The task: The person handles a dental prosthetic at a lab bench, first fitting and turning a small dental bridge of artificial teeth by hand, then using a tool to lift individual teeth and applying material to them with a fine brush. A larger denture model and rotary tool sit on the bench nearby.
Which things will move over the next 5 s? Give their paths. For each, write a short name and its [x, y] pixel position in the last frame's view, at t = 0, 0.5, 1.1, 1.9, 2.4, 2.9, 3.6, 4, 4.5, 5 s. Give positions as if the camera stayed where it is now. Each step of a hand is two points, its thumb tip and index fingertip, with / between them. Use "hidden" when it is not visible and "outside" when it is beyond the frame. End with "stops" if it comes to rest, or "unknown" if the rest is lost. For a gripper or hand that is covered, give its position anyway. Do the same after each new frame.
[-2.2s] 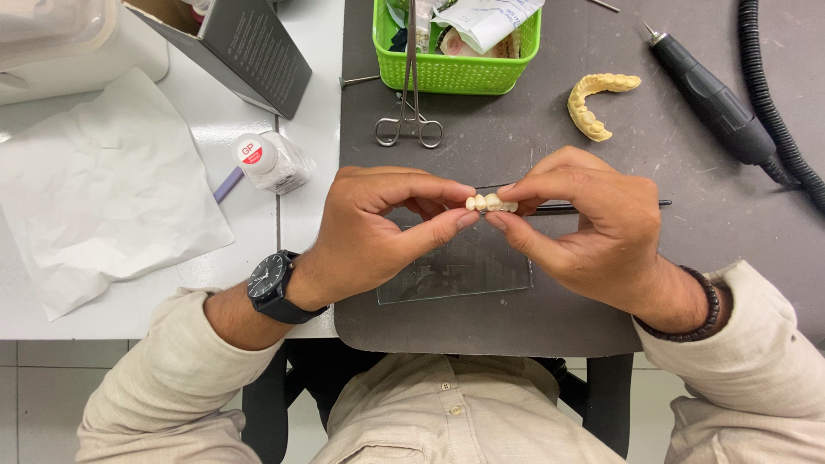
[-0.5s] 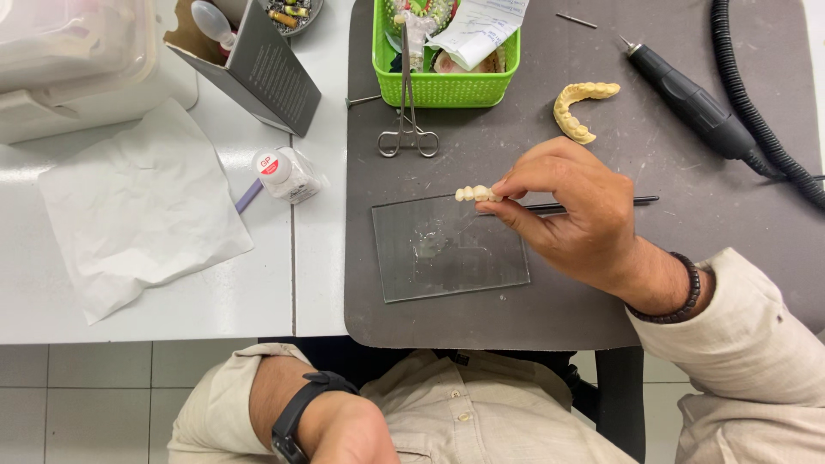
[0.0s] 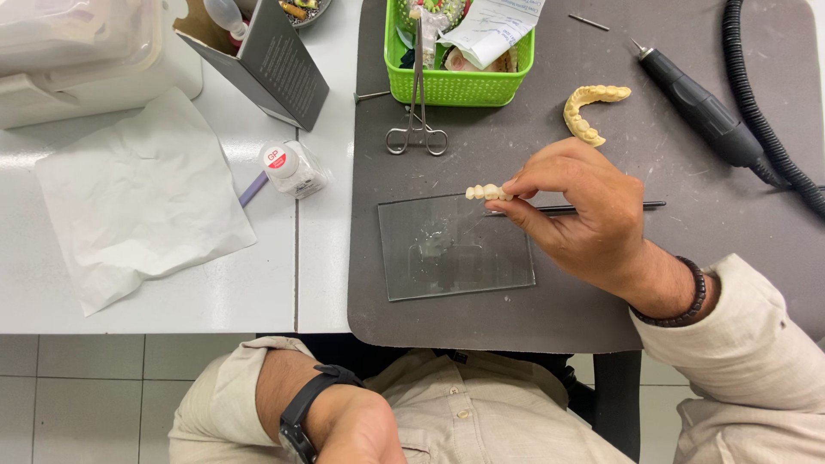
small white dental bridge: [489, 192] [488, 192] [490, 202] [481, 209] stops
right hand: [490, 202]/[514, 184] [492, 202]/[514, 184] [494, 200]/[516, 190] [482, 214]/[504, 202] [487, 213]/[505, 200] [487, 215]/[508, 204] [488, 215]/[506, 203] [490, 213]/[506, 201] stops

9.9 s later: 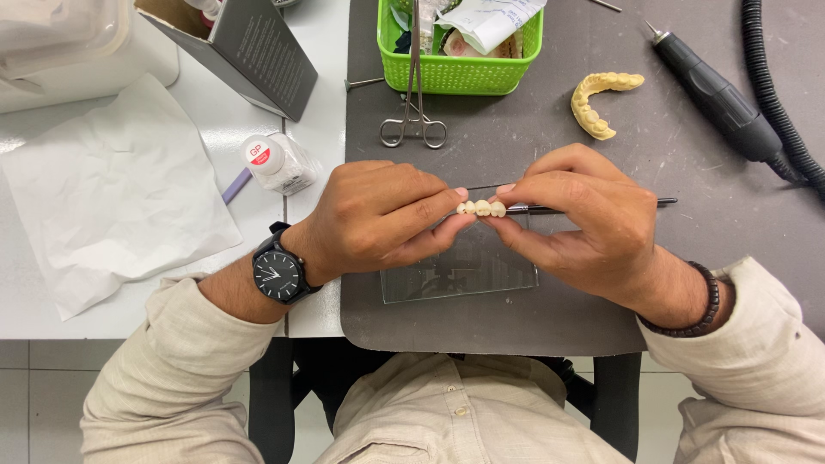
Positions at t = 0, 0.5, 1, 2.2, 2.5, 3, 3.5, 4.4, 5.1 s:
small white dental bridge: [481, 208] [480, 205] [478, 203] [536, 116] [536, 117] [539, 127] stops
yellow dental arch model: [585, 97] [585, 97] [585, 97] [585, 97] [585, 97] [587, 97] [589, 97] [482, 193] [491, 189]
left hand: [466, 221]/[461, 199] [465, 217]/[463, 193] [463, 217]/[460, 193] [459, 203]/[461, 178] [462, 203]/[462, 180] [461, 215]/[451, 192] [460, 214]/[450, 193] [463, 240]/[483, 239] [465, 231]/[452, 240]
right hand: [488, 210]/[508, 187] [486, 209]/[507, 190] [487, 209]/[504, 194] [544, 125]/[554, 104] [574, 95]/[589, 70] [558, 115]/[547, 112] [586, 149]/[604, 46] [487, 233]/[502, 178] [474, 260]/[518, 166]

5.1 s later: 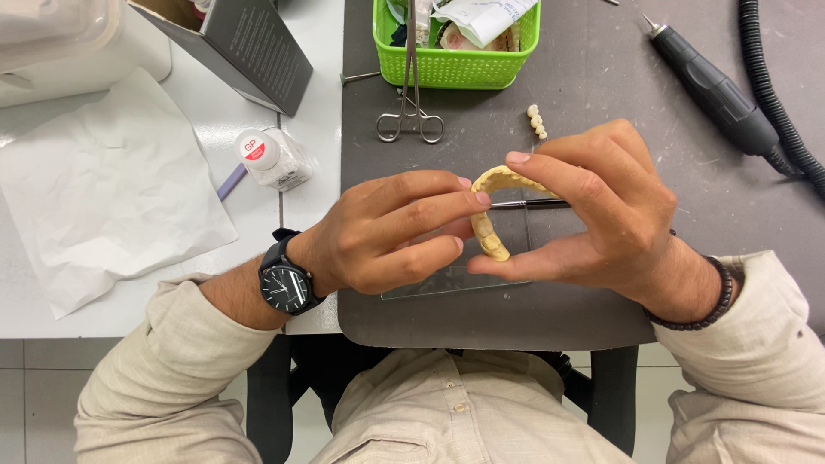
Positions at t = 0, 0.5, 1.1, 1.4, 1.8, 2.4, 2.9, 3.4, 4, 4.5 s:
yellow dental arch model: [489, 183] [499, 178] [501, 183] [477, 163] [477, 188] [479, 197] [480, 210] [489, 207] stops
left hand: [462, 227]/[449, 235] [469, 237]/[490, 204] [468, 215]/[484, 171] [455, 188]/[461, 142] [459, 203]/[471, 170] [457, 212]/[470, 186] [459, 217]/[471, 186] [457, 216]/[471, 176] [457, 220]/[468, 186] [456, 220]/[468, 185]
right hand: [471, 256]/[516, 160] [473, 250]/[510, 150] [515, 201]/[519, 165] [508, 186]/[496, 128] [488, 208]/[490, 165] [485, 214]/[483, 174] [492, 218]/[493, 170] [504, 206]/[501, 172] stops

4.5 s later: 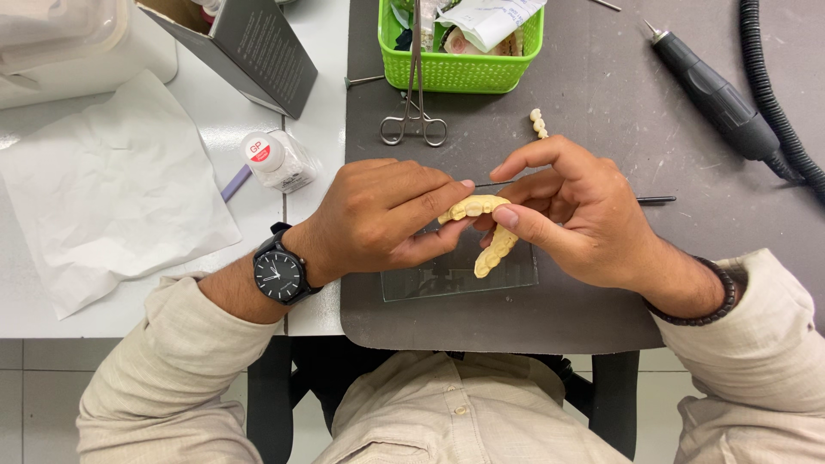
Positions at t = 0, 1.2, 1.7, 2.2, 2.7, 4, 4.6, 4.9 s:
yellow dental arch model: [491, 211] [490, 209] [491, 210] [491, 208] [490, 204] [608, 76] [620, 83] [620, 83]
steel forceps with tooth crown: [416, 75] [416, 75] [416, 75] [416, 75] [416, 75] [416, 75] [416, 69] [430, 85]
left hand: [458, 222]/[471, 188] [459, 224]/[471, 186] [458, 222]/[471, 188] [458, 221]/[473, 183] [469, 219]/[467, 200] [435, 137]/[428, 105] [428, 118]/[427, 91] [433, 127]/[441, 107]
right hand: [506, 210]/[502, 177] [504, 210]/[500, 177] [504, 211]/[499, 178] [503, 209]/[498, 179] [504, 206]/[499, 175] [607, 70]/[627, 54] [519, 139]/[531, 127] [507, 145]/[518, 132]

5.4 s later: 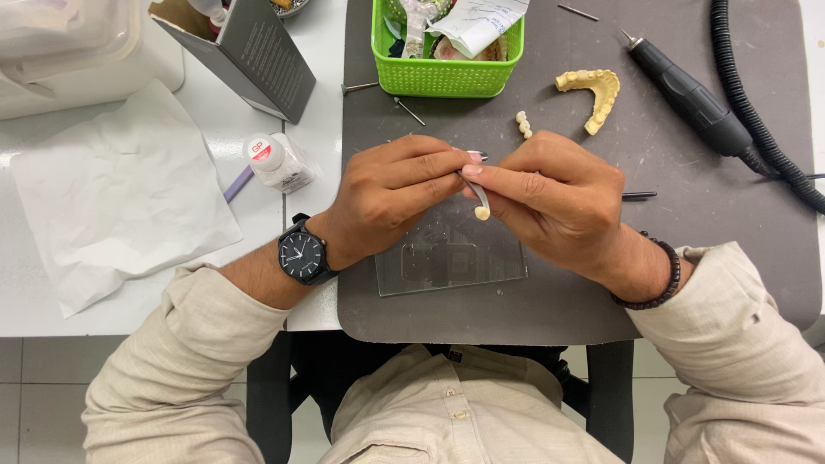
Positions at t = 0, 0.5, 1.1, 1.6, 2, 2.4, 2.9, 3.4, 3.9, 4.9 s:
steel forceps with tooth crown: [469, 180] [472, 166] [482, 154] [446, 137] [412, 127] [421, 119] [411, 119] [461, 184] [456, 172] [466, 199]
fine black-handled brush: [637, 195] [637, 195] [637, 195] [588, 194] [559, 194] [730, 127] [704, 49] [503, 145] [551, 155] [538, 203]
left hand: [458, 186]/[464, 172] [454, 181]/[469, 169] [457, 173]/[468, 160] [448, 152]/[447, 129] [426, 134]/[422, 112] [424, 131]/[430, 101] [411, 132]/[436, 114] [457, 198]/[491, 190] [455, 188]/[482, 169] [464, 208]/[487, 189]
right hand: [471, 188]/[470, 169] [477, 171]/[483, 153] [480, 159]/[492, 148] [499, 200]/[507, 158] [549, 210]/[549, 187] [723, 106]/[703, 91] [627, 106]/[629, 72] [530, 127]/[523, 108] [564, 120]/[574, 97] [480, 213]/[504, 187]

